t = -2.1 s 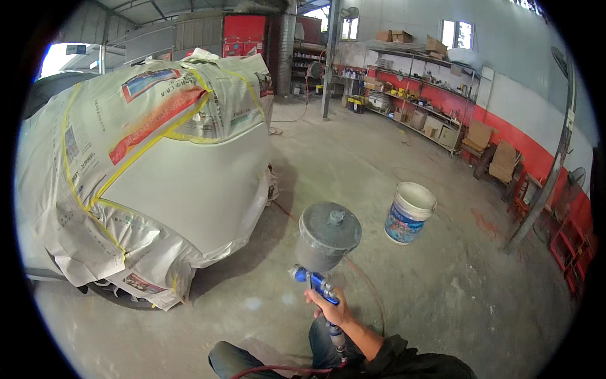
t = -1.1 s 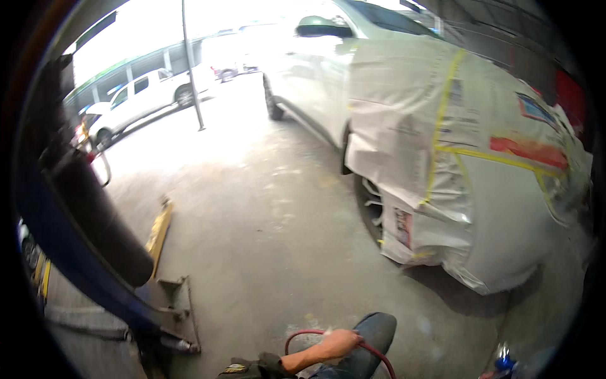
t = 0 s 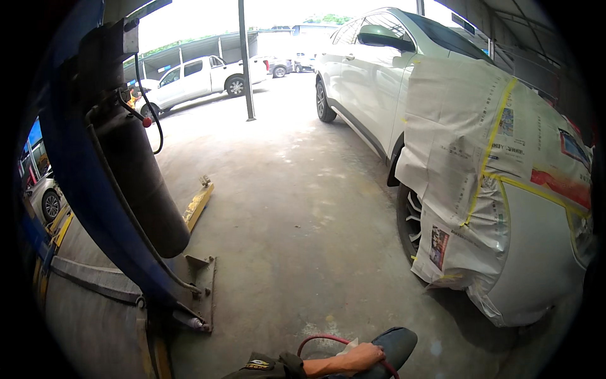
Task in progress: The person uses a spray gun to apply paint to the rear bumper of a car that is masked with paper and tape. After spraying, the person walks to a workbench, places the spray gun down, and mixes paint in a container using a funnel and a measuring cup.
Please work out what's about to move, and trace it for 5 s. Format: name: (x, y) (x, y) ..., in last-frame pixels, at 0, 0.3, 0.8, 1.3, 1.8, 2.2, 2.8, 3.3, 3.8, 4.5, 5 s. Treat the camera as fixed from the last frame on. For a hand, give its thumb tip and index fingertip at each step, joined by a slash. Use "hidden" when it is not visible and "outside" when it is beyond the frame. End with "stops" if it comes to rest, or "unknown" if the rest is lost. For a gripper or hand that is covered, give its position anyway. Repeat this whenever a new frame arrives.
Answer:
blue spray gun with gray cup: hidden hidden hidden hidden hidden hidden hidden outside (454, 352) (458, 352) (502, 356)
round gray paint cup lid: hidden hidden hidden hidden hidden hidden hidden hidden (479, 359) (476, 378) (526, 371)
red air hose: (336, 339) (329, 337) (394, 375) outside outside outside outside (403, 367) (397, 354) (399, 352) (419, 352)
pale yellow wiping cloth: (350, 346) (346, 338) hidden hidden hidden hidden hidden (359, 330) (353, 321) hidden hidden
left hand: (376, 360)/(378, 360) (375, 352)/(377, 351) (372, 360)/(374, 357) (373, 358)/(376, 355) (373, 357)/(376, 354) (373, 353)/(375, 349) (372, 354)/(376, 351) (382, 346)/(385, 345) (377, 336)/(381, 333) (371, 325)/(373, 323) (390, 323)/(392, 320)

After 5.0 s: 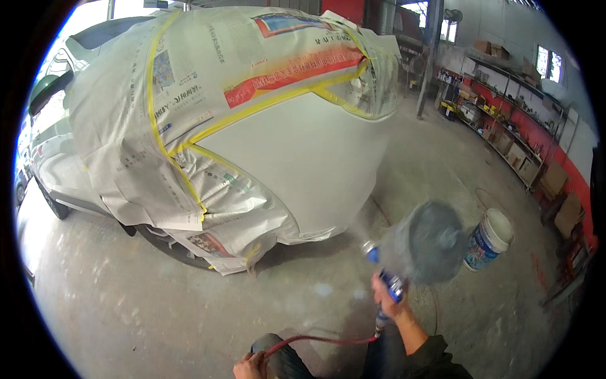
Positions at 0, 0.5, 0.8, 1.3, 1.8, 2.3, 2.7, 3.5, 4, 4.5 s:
blue spray gun with gray cup: (390, 262) (452, 195) (363, 253) (469, 153) (447, 98) (445, 139) (431, 183) (424, 171) (420, 180) (407, 224)
round gray paint cup lid: (437, 242) (498, 142) (408, 190) (512, 81) (456, 30) (457, 96) (457, 155) (445, 150) (439, 156) (415, 195)
red air hose: (317, 338) (328, 316) (316, 344) (334, 321) (425, 292) (419, 260) (410, 272) (393, 249) (394, 261) (409, 288)
left hand: (266, 358)/(264, 352) (274, 352)/(271, 346) (263, 354)/(262, 348) (261, 342)/(261, 335) (359, 320)/(355, 314) (396, 301)/(389, 298) (402, 311)/(396, 307) (400, 295)/(395, 293) (400, 299)/(395, 296) (404, 310)/(401, 309)
right hand: (376, 283)/(375, 283) (432, 225)/(429, 226) (357, 280)/(353, 278) (457, 181)/(447, 188) (457, 113)/(452, 120) (446, 157)/(445, 160) (433, 197)/(427, 192) (418, 184)/(416, 185) (417, 194)/(414, 192) (414, 232)/(410, 234)

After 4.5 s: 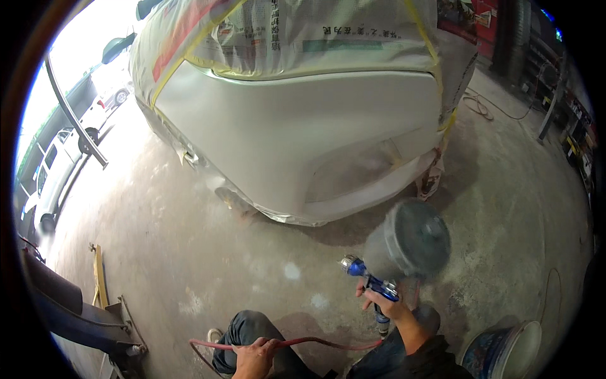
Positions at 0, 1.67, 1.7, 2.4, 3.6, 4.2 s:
blue spray gun with gray cup: (371, 272) (452, 225) (449, 223) (495, 179) (488, 220) (497, 247)
round gray paint cup lid: (419, 238) (482, 175) (478, 173) (521, 136) (552, 151) hidden
red air hose: (312, 339) (358, 328) (357, 326) (364, 310) (239, 327) (240, 305)
pale yellow wiping cloth: hidden hidden hidden hidden (260, 330) (210, 318)
left hand: (273, 349)/(276, 346) (289, 318)/(292, 311) (290, 320)/(292, 313) (294, 309)/(295, 304) (304, 331)/(309, 322) (216, 306)/(220, 301)
right hand: (369, 289)/(365, 287) (449, 249)/(443, 242) (449, 246)/(444, 240) (488, 197)/(483, 195) (487, 252)/(477, 241) (469, 287)/(459, 274)

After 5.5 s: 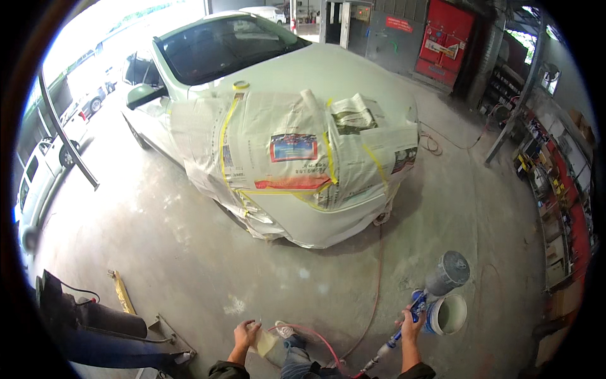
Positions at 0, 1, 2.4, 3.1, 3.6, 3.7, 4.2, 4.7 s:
blue spray gun with gray cup: (422, 295) (438, 245) (474, 258) (471, 240) (468, 236) (468, 235) (469, 242) (462, 249)
round gray paint cup lid: (455, 267) (486, 228) (516, 245) (512, 212) (513, 211) (514, 209) (513, 226) (507, 236)
red air hose: (308, 330) (350, 298) (349, 309) (338, 316) (347, 308) (353, 305) (365, 294) (375, 282)
pale yellow wiping cloth: (269, 347) (366, 265) hidden hidden hidden hidden hidden hidden
left hand: (259, 326)/(251, 321) (362, 251)/(364, 255) (460, 299)/(458, 295) (462, 288)/(459, 285) (459, 289)/(457, 285) (459, 289)/(457, 286) (452, 293)/(451, 289) (443, 294)/(441, 291)
right hand: (404, 311)/(406, 305) (425, 259)/(426, 251) (472, 292)/(471, 296) (458, 295)/(457, 297) (461, 312)/(458, 313) (462, 318)/(458, 319) (453, 341)/(447, 341) (434, 368)/(426, 370)

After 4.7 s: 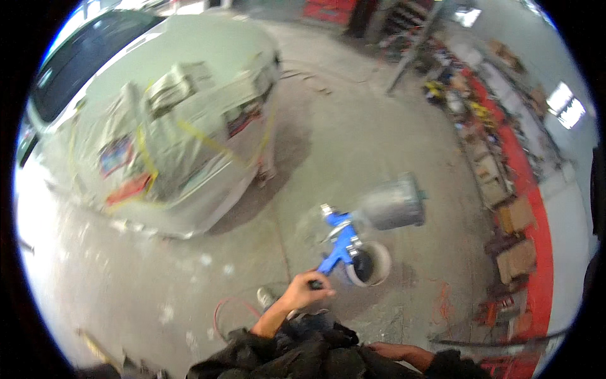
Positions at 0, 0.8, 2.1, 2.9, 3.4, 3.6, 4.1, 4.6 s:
blue spray gun with gray cup: (347, 227) (440, 270) (479, 247) (508, 228) (521, 216) (521, 212) (484, 222) (474, 253)
round gray paint cup lid: (416, 199) (491, 258) (508, 237) hidden hidden hidden (511, 188) (491, 211)
red air hose: (232, 299) (316, 320) (418, 295) (414, 358) (440, 352) (450, 341) (438, 319) (435, 322)
left hand: (331, 293)/(326, 289) (414, 319)/(412, 316) (466, 285)/(468, 281) (467, 294)/(465, 290) (483, 285)/(478, 282) (485, 283)/(479, 280) (464, 280)/(460, 280) (453, 285)/(449, 285)
right hand: (363, 356)/(356, 356) (395, 375)/(391, 371) (480, 281)/(481, 272) (504, 234)/(500, 244) (516, 224)/(512, 234) (516, 221)/(512, 230) (480, 241)/(480, 243) (474, 275)/(470, 271)

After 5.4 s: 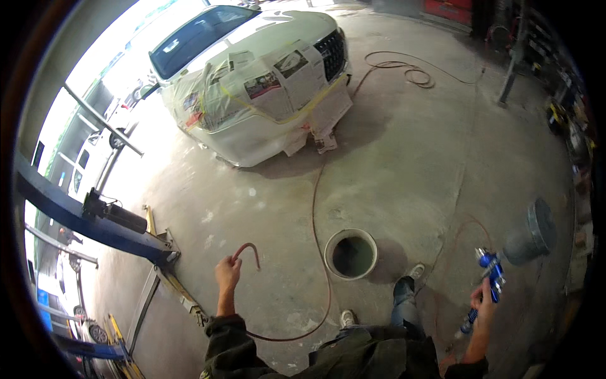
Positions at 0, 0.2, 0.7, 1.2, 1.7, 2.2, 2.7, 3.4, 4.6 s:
blue spray gun with gray cup: (494, 266) (505, 239) (518, 164) (475, 92) (464, 82) (449, 45) (454, 31) (471, 26) (523, 49)
round gray paint cup lid: (542, 226) (536, 194) (530, 121) (484, 72) (456, 79) (438, 42) (450, 11) (467, 9) (505, 31)
red air hose: (244, 246) (259, 258) (337, 232) (381, 82) (381, 82) (381, 82) (381, 82) hidden hidden
left hand: (242, 262)/(236, 263) (261, 262)/(255, 254) (327, 247)/(326, 244) (357, 196)/(350, 199) (408, 51)/(408, 52) (434, 21)/(433, 19) (451, 13)/(455, 12) (466, 11)/(470, 10) (503, 28)/(506, 33)
right hand: (488, 279)/(479, 293) (502, 250)/(498, 267) (520, 171)/(522, 184) (475, 98)/(479, 101) (465, 83)/(467, 84) (452, 47)/(451, 45) (453, 31)/(453, 32) (472, 28)/(473, 26) (520, 47)/(521, 49)

